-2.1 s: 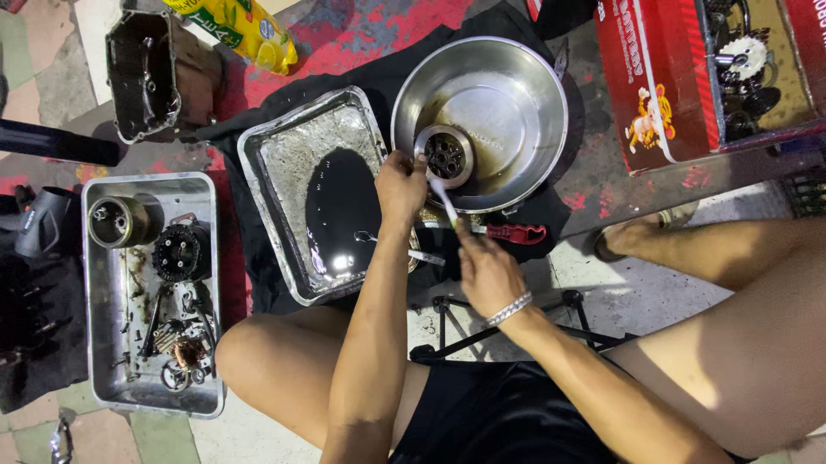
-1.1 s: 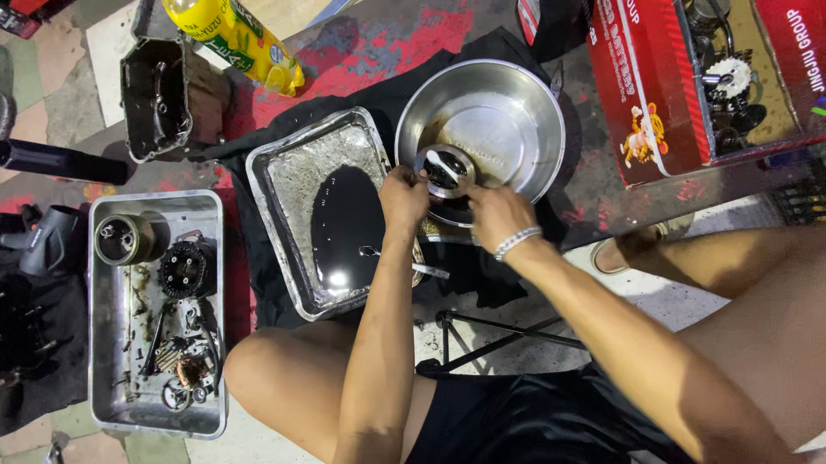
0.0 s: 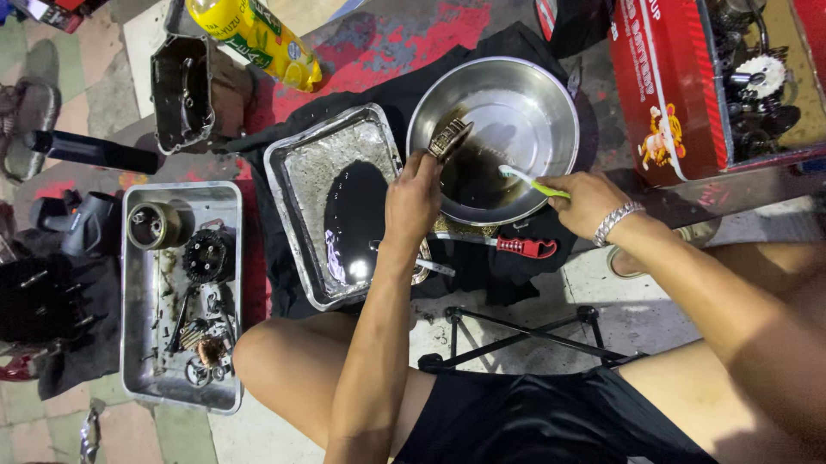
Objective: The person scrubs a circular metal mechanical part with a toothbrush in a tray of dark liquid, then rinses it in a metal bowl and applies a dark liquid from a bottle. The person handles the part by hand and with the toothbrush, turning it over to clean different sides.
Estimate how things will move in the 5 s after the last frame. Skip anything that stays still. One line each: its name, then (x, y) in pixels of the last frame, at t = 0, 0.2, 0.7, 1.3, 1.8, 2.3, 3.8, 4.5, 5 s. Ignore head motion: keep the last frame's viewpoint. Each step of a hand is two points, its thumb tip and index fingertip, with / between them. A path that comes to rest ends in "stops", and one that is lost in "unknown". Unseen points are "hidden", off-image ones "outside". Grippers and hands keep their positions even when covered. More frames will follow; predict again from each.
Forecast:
round toothed metal clutch hub: (448, 138) (446, 135) (443, 149) (407, 143) (403, 147) (422, 135) (448, 135) (457, 148) (462, 151)
green and white toothbrush: (534, 183) (536, 175) (555, 142) (593, 115) (610, 105) (596, 111) (536, 150) (521, 170) (521, 170)
round steel bowl: (493, 140) (493, 140) (499, 137) (527, 127) (534, 119) (529, 128) (528, 130) (521, 138) (521, 138)
black oil bottle with red label: (568, 23) (568, 23) (568, 23) (568, 23) (568, 23) (568, 23) (568, 23) (568, 23) outside
left hand: (438, 168)/(435, 161) (432, 170)/(433, 160) (432, 168)/(427, 168) (393, 161)/(391, 171) (390, 160)/(389, 171) (408, 151)/(403, 160) (429, 135)/(420, 141) (434, 152)/(426, 157) (439, 157)/(431, 161)
right hand: (549, 201)/(539, 180) (561, 197)/(557, 183) (553, 182)/(553, 188) (586, 168)/(584, 179) (597, 161)/(594, 168) (592, 167)/(588, 175) (557, 167)/(564, 155) (561, 100)/(600, 61) (568, 8)/outside

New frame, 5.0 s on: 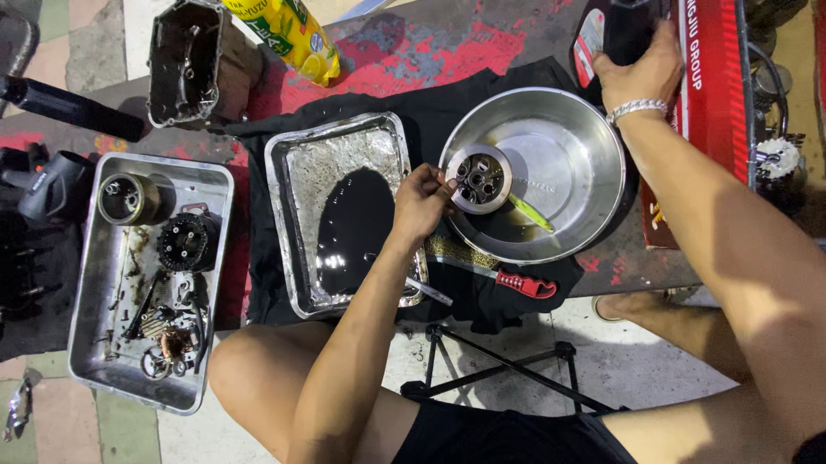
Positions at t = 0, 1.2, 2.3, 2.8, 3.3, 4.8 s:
round toothed metal clutch hub: (479, 179) (484, 167) (491, 171) (480, 184) (488, 168) (500, 176)
black oil bottle with red label: (619, 43) (548, 235) (545, 231) (558, 226) (573, 231) (590, 243)
left hand: (455, 181)/(446, 183) (459, 178)/(451, 179) (465, 190)/(468, 193) (459, 193)/(453, 184) (463, 199)/(469, 180) (469, 214)/(473, 198)
right hand: (601, 61)/(647, 23) (573, 247)/(587, 176) (572, 237)/(595, 171) (579, 234)/(612, 171) (583, 238)/(615, 177) (597, 254)/(615, 178)

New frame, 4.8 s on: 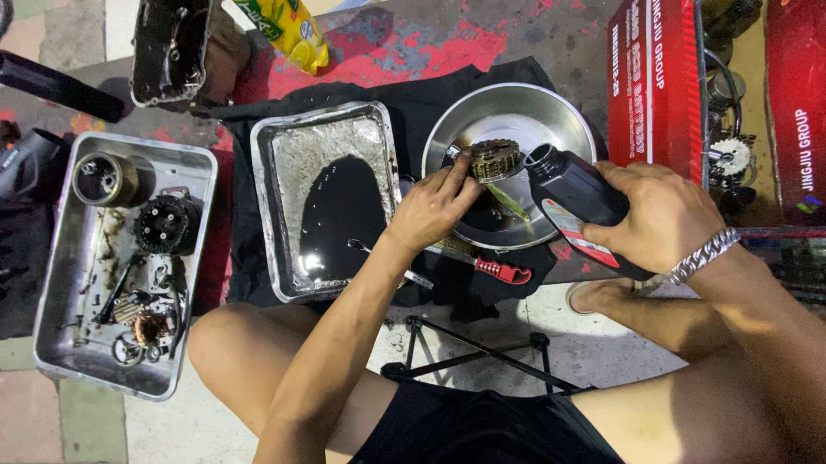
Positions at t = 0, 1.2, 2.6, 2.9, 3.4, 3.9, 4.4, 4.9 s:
round toothed metal clutch hub: (494, 160) (493, 168) (486, 159) (475, 161) (475, 170) (469, 161) (477, 174) (499, 175)
black oil bottle with red label: (586, 210) (576, 219) (579, 181) (568, 169) (566, 147) (559, 143) (597, 97) (609, 51)
left hand: (462, 196)/(468, 181) (467, 204)/(473, 185) (462, 188)/(464, 175) (464, 186)/(461, 173) (452, 170)/(444, 166) (440, 160)/(436, 165) (457, 173)/(450, 174) (486, 188)/(479, 183)
right hand: (585, 232)/(602, 162) (563, 247)/(577, 180) (577, 200)/(610, 138) (571, 190)/(601, 138) (566, 169)/(609, 120) (561, 167)/(602, 118) (595, 128)/(647, 86) (603, 74)/(655, 27)

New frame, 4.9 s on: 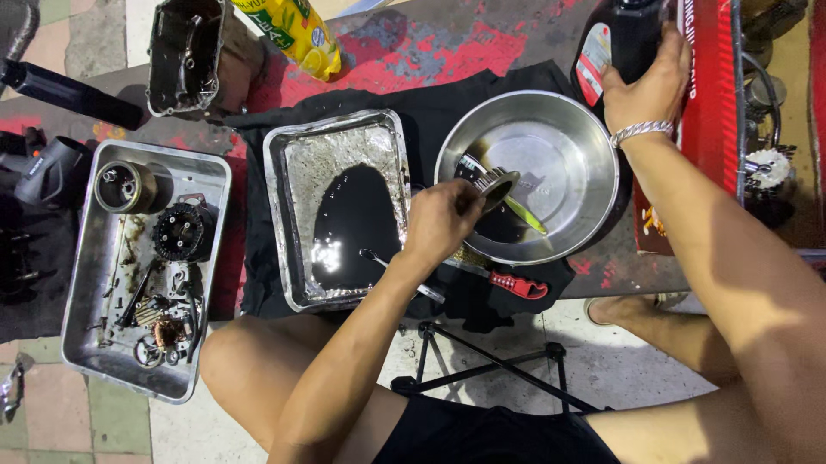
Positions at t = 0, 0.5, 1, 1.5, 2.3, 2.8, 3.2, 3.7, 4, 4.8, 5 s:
round toothed metal clutch hub: (494, 188) (502, 192) (507, 208) (510, 194) (509, 198) (511, 203) (511, 184) (504, 197) (495, 192) (485, 224) (487, 223)
black oil bottle with red label: (619, 49) (627, 74) stops
left hand: (481, 202)/(474, 197) (488, 218)/(482, 213) (498, 256)/(498, 244) (465, 205)/(462, 194) (464, 201)/(460, 192) (466, 202)/(463, 191) (462, 194)/(458, 174) (469, 202)/(463, 205) (459, 197)/(459, 203) (471, 206)/(464, 192) (467, 206)/(464, 188)
right hand: (612, 75)/(668, 25) (563, 179)/(589, 190) (536, 214)/(534, 216) (539, 219)/(538, 199) (538, 222)/(535, 195) (534, 218)/(528, 186) (547, 199)/(536, 167) (550, 201)/(536, 165) (555, 192)/(538, 191) (514, 225)/(519, 214) (515, 223)/(520, 210)

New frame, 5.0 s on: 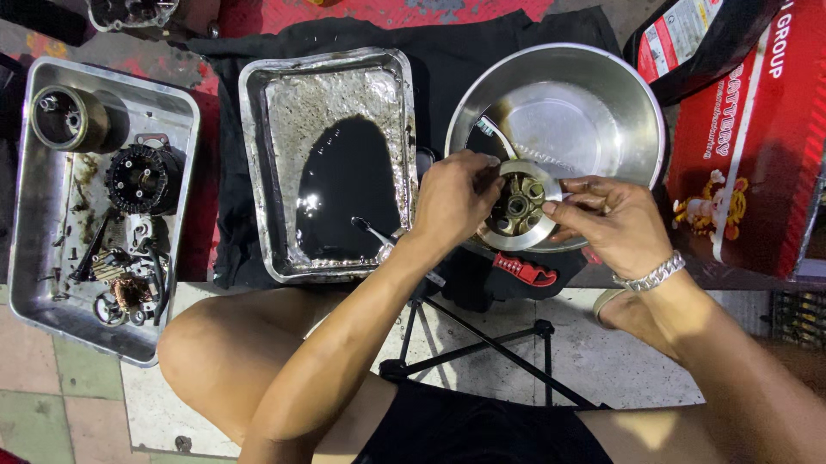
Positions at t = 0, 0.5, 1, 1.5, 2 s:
round toothed metal clutch hub: (518, 205) (553, 141) (536, 155) (526, 184) (472, 83)
green and white toothbrush: (506, 147) (506, 147) (506, 147) (506, 147) (534, 177)
left hand: (497, 185)/(495, 163) (488, 165)/(481, 138) (495, 168)/(488, 145) (496, 178)/(482, 167) (441, 95)/(432, 98)
right hand: (552, 209)/(556, 192) (583, 170)/(599, 131) (571, 182)/(576, 145) (564, 189)/(565, 173) (549, 185)/(557, 162)

